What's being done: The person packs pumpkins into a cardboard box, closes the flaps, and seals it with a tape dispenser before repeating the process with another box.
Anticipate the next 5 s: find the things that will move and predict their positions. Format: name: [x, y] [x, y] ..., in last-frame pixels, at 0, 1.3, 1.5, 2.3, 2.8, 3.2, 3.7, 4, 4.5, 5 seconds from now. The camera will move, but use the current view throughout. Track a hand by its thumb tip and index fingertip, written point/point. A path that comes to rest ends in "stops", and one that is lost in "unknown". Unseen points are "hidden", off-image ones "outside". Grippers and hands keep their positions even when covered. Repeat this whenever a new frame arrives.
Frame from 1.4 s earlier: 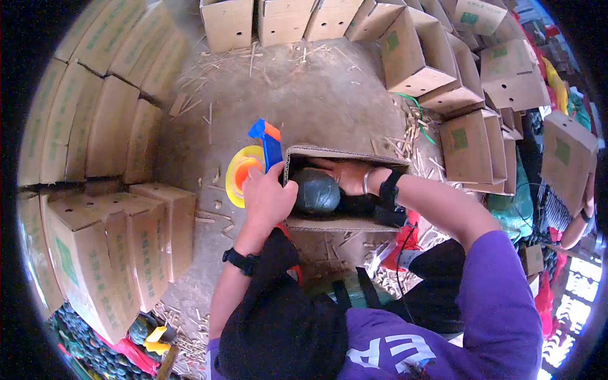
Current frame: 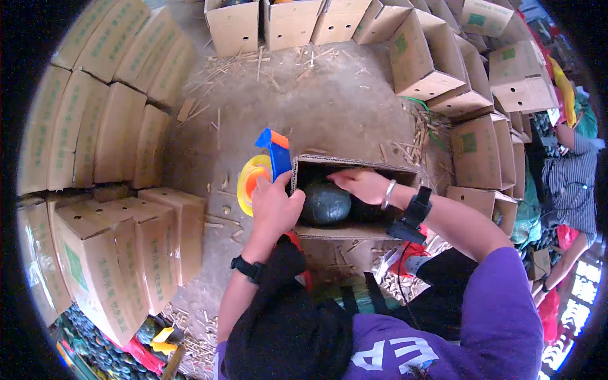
blue and orange tape dispenser: [264, 174] [265, 173] [263, 178] [259, 173] [263, 172] [267, 169] [269, 173] [264, 180] [280, 169] [263, 173]
cardboard box with green print: [353, 199] [356, 194] [353, 198] [351, 198] [357, 201] [354, 202] [355, 208] [353, 213] [369, 217] [369, 217]
smooth dark green pumpkin: [325, 202] [385, 223] [385, 223] [385, 223] [385, 223] [385, 223] [385, 229] [386, 236] [271, 227] [266, 203]
left hand: [297, 192]/[288, 174] [298, 189]/[289, 173] [294, 192]/[287, 177] [293, 190]/[287, 173] [298, 190]/[291, 175] [299, 189]/[294, 174] [302, 190]/[296, 177] [299, 192]/[290, 181] [224, 240]/[246, 189] [249, 210]/[253, 191]
right hand: [338, 186]/[333, 180] [303, 190]/[300, 182] [300, 191]/[297, 180] [299, 193]/[291, 187] [328, 206]/[314, 174] [307, 202]/[302, 189] [376, 237]/[381, 203] [374, 232]/[369, 209] [325, 233]/[293, 169] [374, 221]/[353, 204]

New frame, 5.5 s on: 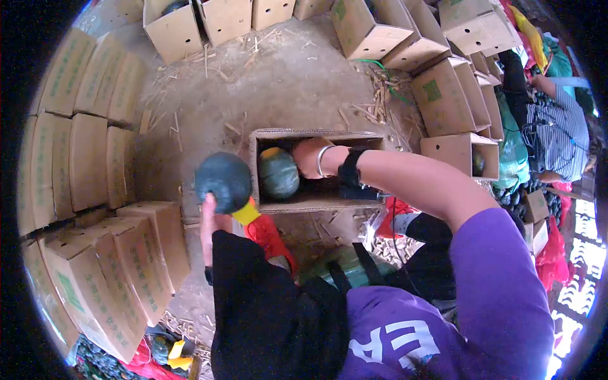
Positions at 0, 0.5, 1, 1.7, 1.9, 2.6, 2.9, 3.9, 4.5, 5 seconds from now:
blue and orange tape dispenser: [243, 209] [218, 164] [225, 157] [222, 163] [218, 165] [230, 162] [227, 165] [216, 167] [224, 167] [216, 168]
smooth dark green pumpkin: [223, 182] [230, 184] [235, 182] [233, 188] [229, 190] [241, 190] [239, 194] [225, 195] [231, 196] [225, 197]
green pumpkin with yellow patch: [278, 174] [302, 175] [282, 177] [269, 174] [269, 174] [269, 174] [269, 174] hidden hidden hidden
ribbed green pumpkin with pale stripes: hidden hidden hidden hidden hidden [348, 177] [345, 184] [362, 175] [304, 168] [304, 168]
left hand: [205, 195]/[213, 184] [216, 197]/[218, 186] [224, 193]/[228, 178] [222, 201]/[225, 186] [216, 203]/[221, 190] [232, 204]/[239, 186] [229, 208]/[233, 188] [209, 208]/[217, 192] [214, 210]/[222, 193] [208, 213]/[213, 200]
right hand: [310, 173]/[307, 164] [315, 162]/[311, 154] [296, 190]/[275, 154] [309, 175]/[309, 150] [322, 184]/[321, 164] [374, 189]/[347, 166] [340, 191]/[323, 170] [363, 183]/[355, 168] [362, 164]/[368, 157] [350, 178]/[356, 159]

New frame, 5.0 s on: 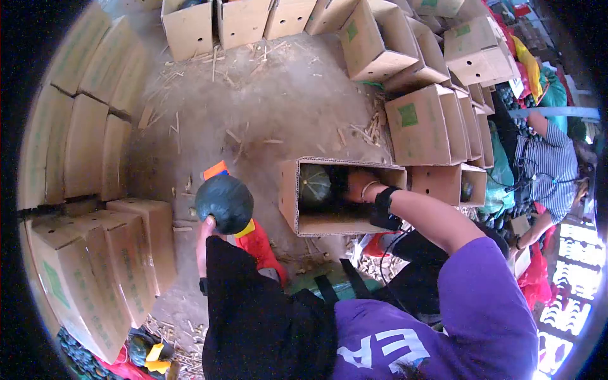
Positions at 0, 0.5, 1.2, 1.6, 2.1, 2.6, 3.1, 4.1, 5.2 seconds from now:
blue and orange tape dispenser: [218, 174] [218, 174] [218, 176] [222, 176] [236, 177] [232, 172] [230, 175] [230, 174] [220, 177]
cardboard box with green print: [344, 197] [344, 197] [344, 197] [333, 212] [330, 215] [334, 219] stops
smooth dark green pumpkin: [224, 204] [226, 207] [224, 206] [229, 210] [238, 210] [237, 205] [237, 206] [241, 205] [228, 208]
ribbed green pumpkin with pale stripes: [314, 185] [314, 185] [314, 185] [314, 185] [305, 218] [357, 209] [350, 196] hidden [342, 222]
left hand: [206, 219]/[210, 206] [208, 222]/[211, 211] [209, 219]/[210, 207] [215, 219]/[218, 206] [224, 220]/[225, 206] [221, 216]/[223, 202] [223, 219]/[225, 200] [226, 217]/[228, 202] [212, 221]/[216, 208]
right hand: [343, 196]/[351, 178] [336, 204]/[331, 187] [341, 212]/[338, 203] [338, 213]/[319, 191] [285, 219]/[289, 196] [344, 216]/[334, 200] [295, 221]/[291, 208] [299, 230]/[281, 212] [326, 228]/[321, 198]

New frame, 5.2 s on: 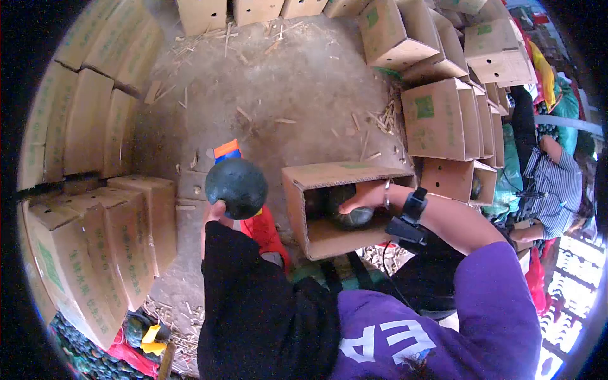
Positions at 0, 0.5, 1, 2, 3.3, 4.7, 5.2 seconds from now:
blue and orange tape dispenser: [228, 155] [233, 154] [233, 153] [319, 208] [273, 196] [382, 208] [387, 205]
cardboard box with green print: [348, 207] [348, 207] [348, 207] [348, 207] [343, 189] [366, 193] [350, 182]
smooth dark green pumpkin: [236, 188] [241, 187] [240, 186] [416, 239] [379, 186] hidden hidden
ribbed green pumpkin with pale stripes: [352, 209] [325, 197] [325, 197] [325, 197] [325, 197] hidden hidden
left hand: [217, 201]/[222, 187] [224, 204]/[223, 182] [227, 200]/[227, 182] [374, 205]/[329, 193] [327, 203]/[301, 190] [395, 198]/[371, 191] [399, 194]/[373, 188]
right hand: [337, 214]/[333, 182] [347, 190]/[346, 182] [343, 205]/[341, 182] [409, 246]/[412, 188] [384, 138]/[385, 122] [409, 177]/[401, 184] [370, 178]/[365, 181]

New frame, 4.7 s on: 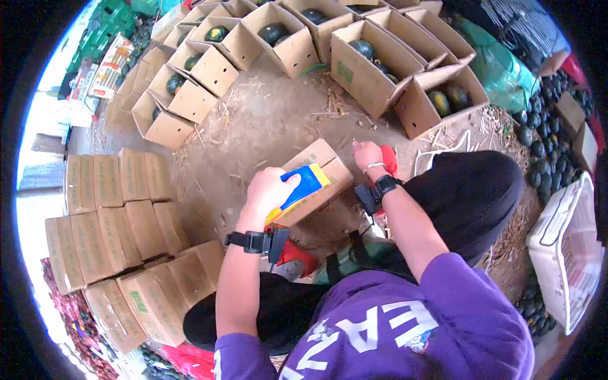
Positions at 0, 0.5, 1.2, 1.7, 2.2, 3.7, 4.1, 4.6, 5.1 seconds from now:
blue and orange tape dispenser: [298, 190] [303, 185] [254, 223] [260, 188] [240, 217] [271, 172] [271, 172] [268, 170] [269, 178]
cardboard box with green print: [309, 182] [308, 180] [309, 187] [289, 182] [311, 146] [295, 135] [315, 141] [297, 132] [296, 136]
left hand: [297, 177]/[284, 183] [302, 172]/[287, 180] [255, 223]/[252, 224] [252, 167]/[256, 176] [231, 201]/[242, 202] [266, 160]/[264, 165] [264, 166]/[262, 176] [256, 161]/[269, 166] [249, 167]/[261, 166]
right hand: [355, 143]/[358, 152] [341, 164]/[346, 167] [334, 153]/[325, 163] [297, 222]/[297, 218] [321, 110]/[329, 110] [304, 140]/[294, 148] [342, 127]/[343, 129] [322, 114]/[311, 124] [296, 165]/[272, 160]

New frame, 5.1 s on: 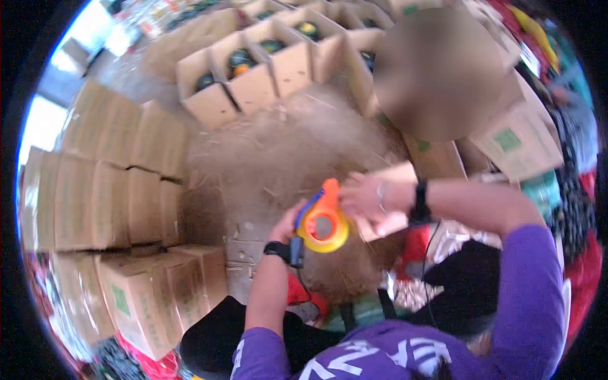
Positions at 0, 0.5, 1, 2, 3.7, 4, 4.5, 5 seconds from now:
blue and orange tape dispenser: [322, 220] [351, 288] [397, 269] [297, 221] hidden [148, 227] [181, 231] [259, 242]
cardboard box with green print: [385, 201] [403, 193] [403, 201] [352, 216] hidden [105, 323] stops
cardboard box with green print: [518, 136] [518, 136] [518, 136] [518, 136] hidden [500, 155] [360, 234] [340, 241]
left hand: [305, 200]/[317, 204] [352, 265]/[356, 274] [391, 250]/[401, 250] [308, 220]/[308, 225] unknown
right hand: [371, 229]/[347, 212] [422, 146]/[431, 155] [433, 160]/[437, 174] [395, 199]/[395, 194] unknown

